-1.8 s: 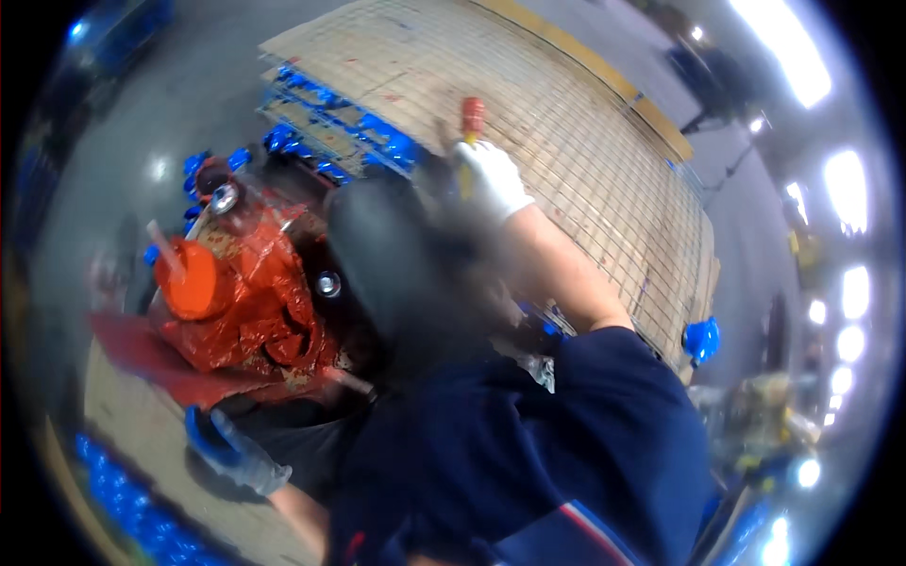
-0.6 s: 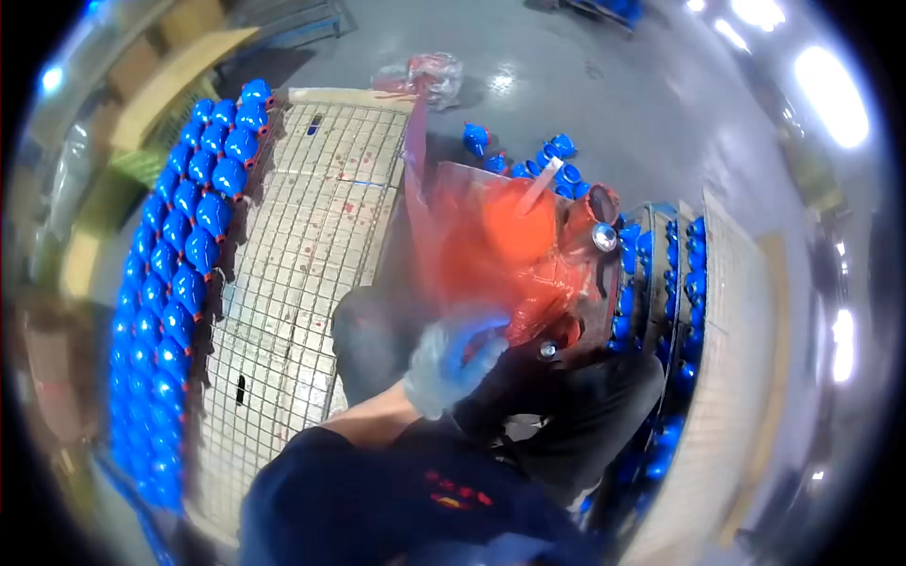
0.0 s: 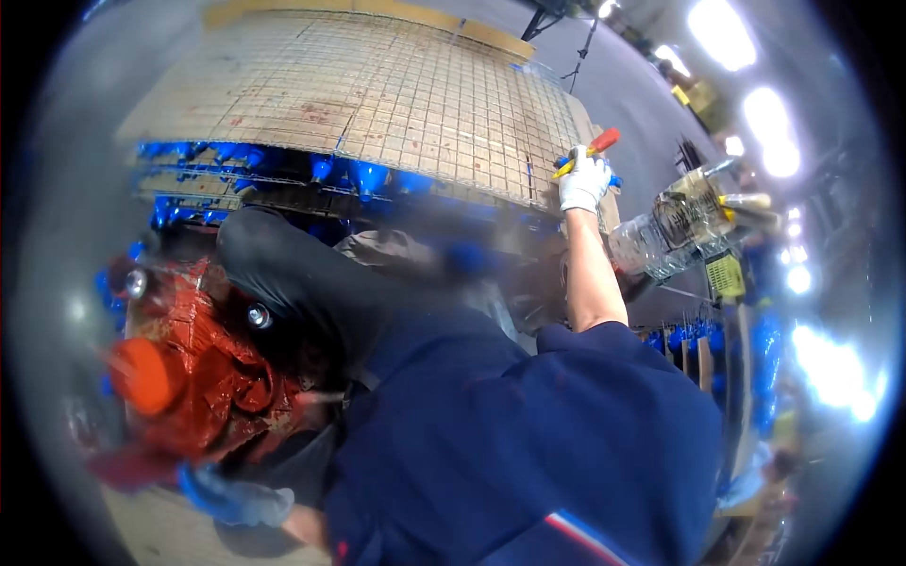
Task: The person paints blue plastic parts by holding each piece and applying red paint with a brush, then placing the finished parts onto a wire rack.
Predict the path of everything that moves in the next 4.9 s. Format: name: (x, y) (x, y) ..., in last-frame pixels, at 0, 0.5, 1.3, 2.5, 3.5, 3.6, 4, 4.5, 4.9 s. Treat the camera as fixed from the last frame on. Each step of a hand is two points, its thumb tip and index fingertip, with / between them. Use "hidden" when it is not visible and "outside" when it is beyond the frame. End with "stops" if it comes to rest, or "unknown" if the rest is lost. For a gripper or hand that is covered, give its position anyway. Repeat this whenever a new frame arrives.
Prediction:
yellow-handled paintbrush: (587, 153) (631, 179) (227, 211) (204, 277) (175, 346) (177, 347) (196, 334) (166, 296) (167, 347)
blue valve housing: (578, 166) (579, 173) (176, 353) (235, 438) (256, 412) (253, 415) (256, 436) (203, 481) (139, 502)
left hand: (206, 477)/(182, 465) (186, 472)/(175, 463) (186, 363)/(215, 301) (203, 502)/(203, 417) (285, 416)/(215, 413) (285, 413)/(214, 416) (226, 484)/(230, 423) (193, 488)/(177, 451) (149, 559)/(107, 506)
right hand: (569, 163)/(571, 154) (611, 168)/(618, 164) (229, 272)/(212, 250) (206, 259)/(193, 273) (157, 366)/(178, 346) (169, 368)/(182, 351) (210, 349)/(193, 345) (173, 307)/(164, 301) (168, 347)/(162, 357)

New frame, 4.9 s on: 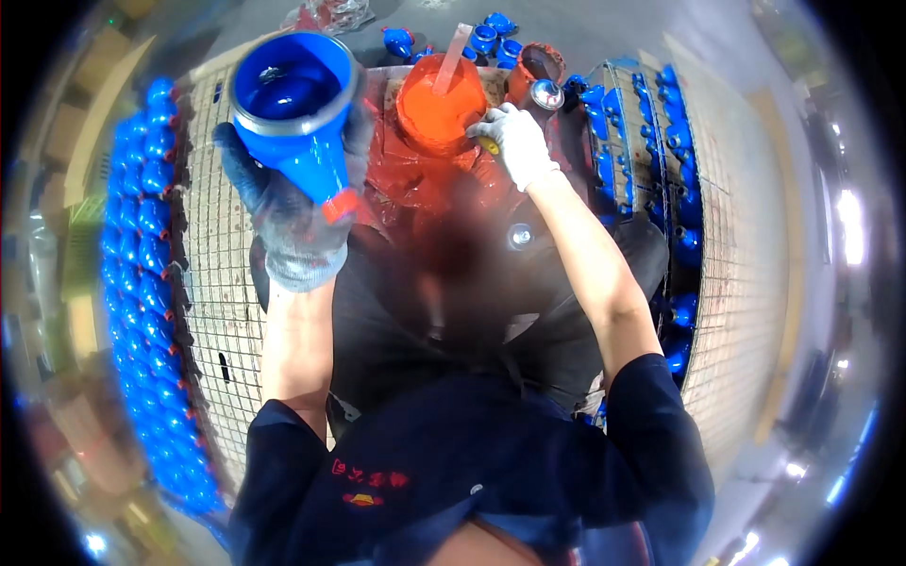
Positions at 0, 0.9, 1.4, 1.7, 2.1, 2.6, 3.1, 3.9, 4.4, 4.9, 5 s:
yellow-handled paintbrush: (486, 140) (560, 172) (596, 284) (547, 289) (654, 263) (537, 172) (568, 189) (561, 94) (546, 95) (489, 127) (547, 138)
blue valve housing: (300, 120) (473, 282) (432, 239) (399, 227) (397, 221) (486, 283) (435, 267) (189, 282) (244, 500) hidden hidden
left hand: (211, 143)/(279, 65) (467, 293)/(469, 273) (471, 282)/(401, 196) (335, 201)/(402, 172) (347, 185)/(406, 167) (481, 315)/(484, 232) (382, 238)/(441, 214) (167, 311)/(198, 248) (252, 489)/(238, 504) (233, 500)/(214, 505) (215, 479)/(196, 485)
right hand: (486, 140)/(473, 132) (572, 150)/(565, 138) (547, 292)/(566, 272) (524, 306)/(537, 302) (639, 257)/(631, 235) (539, 146)/(549, 155) (564, 187)/(561, 171) (563, 108)/(557, 93) (537, 101)/(527, 81) (507, 136)/(502, 122) (546, 151)/(547, 136)

